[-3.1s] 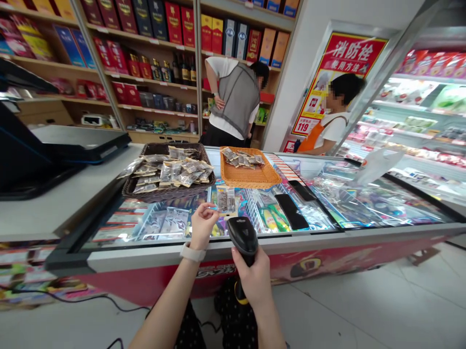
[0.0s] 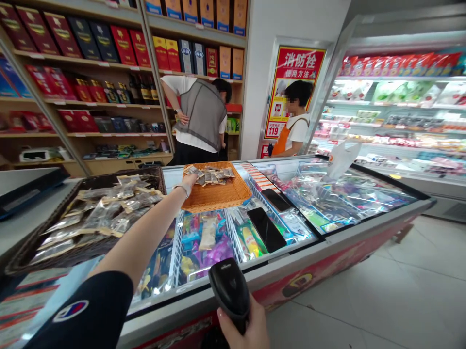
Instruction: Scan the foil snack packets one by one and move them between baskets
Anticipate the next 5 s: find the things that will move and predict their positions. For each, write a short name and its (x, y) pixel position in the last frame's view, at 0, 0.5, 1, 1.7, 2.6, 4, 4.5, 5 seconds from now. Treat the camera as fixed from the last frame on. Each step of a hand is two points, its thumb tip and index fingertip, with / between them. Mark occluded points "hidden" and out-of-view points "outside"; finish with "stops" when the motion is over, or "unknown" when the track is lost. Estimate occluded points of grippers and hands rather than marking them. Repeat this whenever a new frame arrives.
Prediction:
black barcode scanner: (231, 290) (232, 290) (233, 289) (203, 298) (196, 300) (236, 265) (249, 257) (227, 264)
foil snack packet: hidden (200, 171) (193, 189) (177, 235) (176, 244) hidden hidden hidden

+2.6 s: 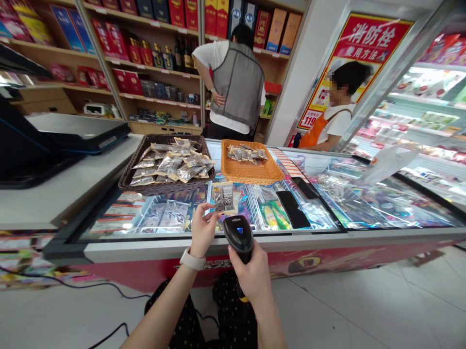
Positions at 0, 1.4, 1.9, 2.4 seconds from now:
black barcode scanner: (240, 237) (269, 224) (277, 223) (264, 220)
left hand: (220, 212)/(213, 208) (239, 157)/(238, 153) unknown
right hand: (231, 246)/(233, 240) (264, 236)/(260, 230) (272, 234)/(266, 232) (257, 235)/(252, 230)

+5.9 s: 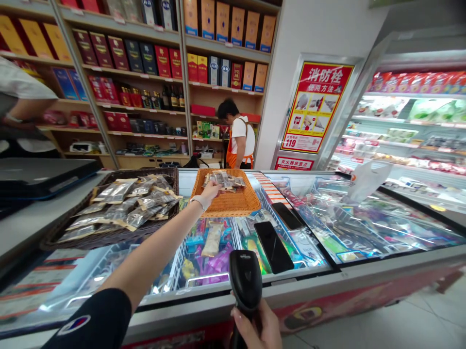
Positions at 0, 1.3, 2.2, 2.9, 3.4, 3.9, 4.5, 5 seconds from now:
black barcode scanner: hidden (147, 300) (168, 289) (247, 269) hidden hidden (189, 290) (191, 293)
foil snack packet: (216, 181) (152, 235) (115, 192) hidden hidden hidden hidden hidden
foil snack packet: hidden hidden hidden hidden hidden (214, 180) (177, 235) (167, 252)
left hand: (225, 182)/(222, 184) (143, 252)/(147, 242) (123, 196)/(113, 193) unknown

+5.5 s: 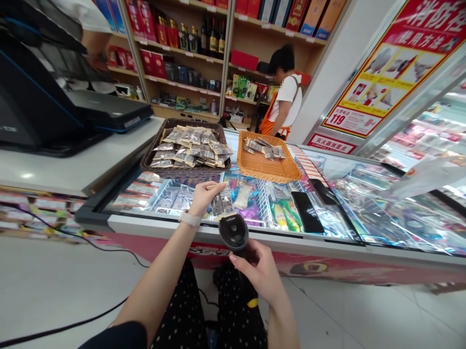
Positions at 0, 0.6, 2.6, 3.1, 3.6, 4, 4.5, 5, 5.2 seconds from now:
black barcode scanner: (234, 235) (235, 237) (289, 216) (290, 217) (283, 215) (256, 222) (254, 219) stops
left hand: (228, 185)/(223, 191) (229, 187)/(225, 191) (258, 144)/(248, 136) unknown
right hand: (229, 256)/(231, 253) (228, 258)/(229, 251) (290, 229)/(281, 224) (291, 231)/(287, 224) (281, 227)/(271, 223) (252, 232)/(247, 232) (247, 228)/(243, 229) (248, 229)/(244, 230) (249, 227)/(246, 232)

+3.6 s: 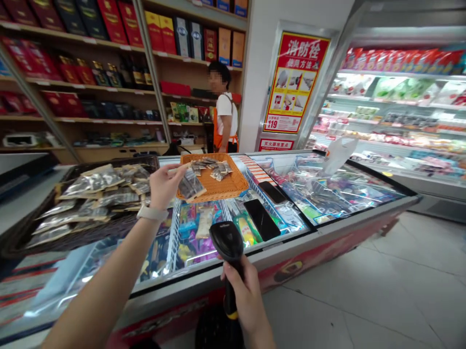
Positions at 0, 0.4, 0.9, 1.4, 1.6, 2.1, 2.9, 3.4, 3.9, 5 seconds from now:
black barcode scanner: (228, 243) (198, 268) (195, 265) (197, 267) (197, 262) (159, 264) (195, 248) (239, 238) (238, 238) (168, 276)
foil snack packet: hidden (178, 223) (179, 227) (181, 228) (174, 224) (82, 175) hidden hidden hidden hidden
foil snack packet: hidden hidden hidden hidden hidden hidden hidden hidden (212, 169) (156, 227)
right hand: (225, 262)/(219, 258) (190, 287)/(191, 285) (184, 283)/(186, 283) (185, 285)/(187, 283) (185, 282)/(189, 287) (144, 288)/(147, 286) (186, 268)/(187, 272) (238, 253)/(237, 250) (234, 251)/(230, 252) (153, 297)/(161, 293)

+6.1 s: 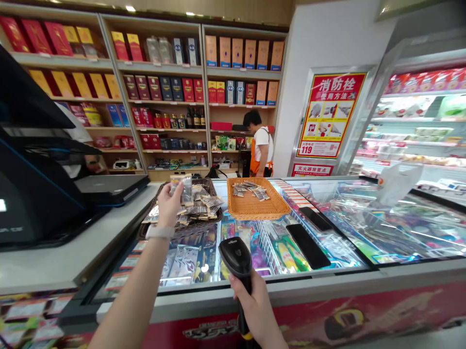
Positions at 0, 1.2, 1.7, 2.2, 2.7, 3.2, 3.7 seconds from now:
black barcode scanner: (237, 260) (292, 255) (292, 258) (292, 260) (250, 282) stops
foil snack packet: hidden hidden hidden (262, 183) (225, 238) stops
right hand: (231, 273)/(228, 276) (289, 265)/(282, 269) unknown

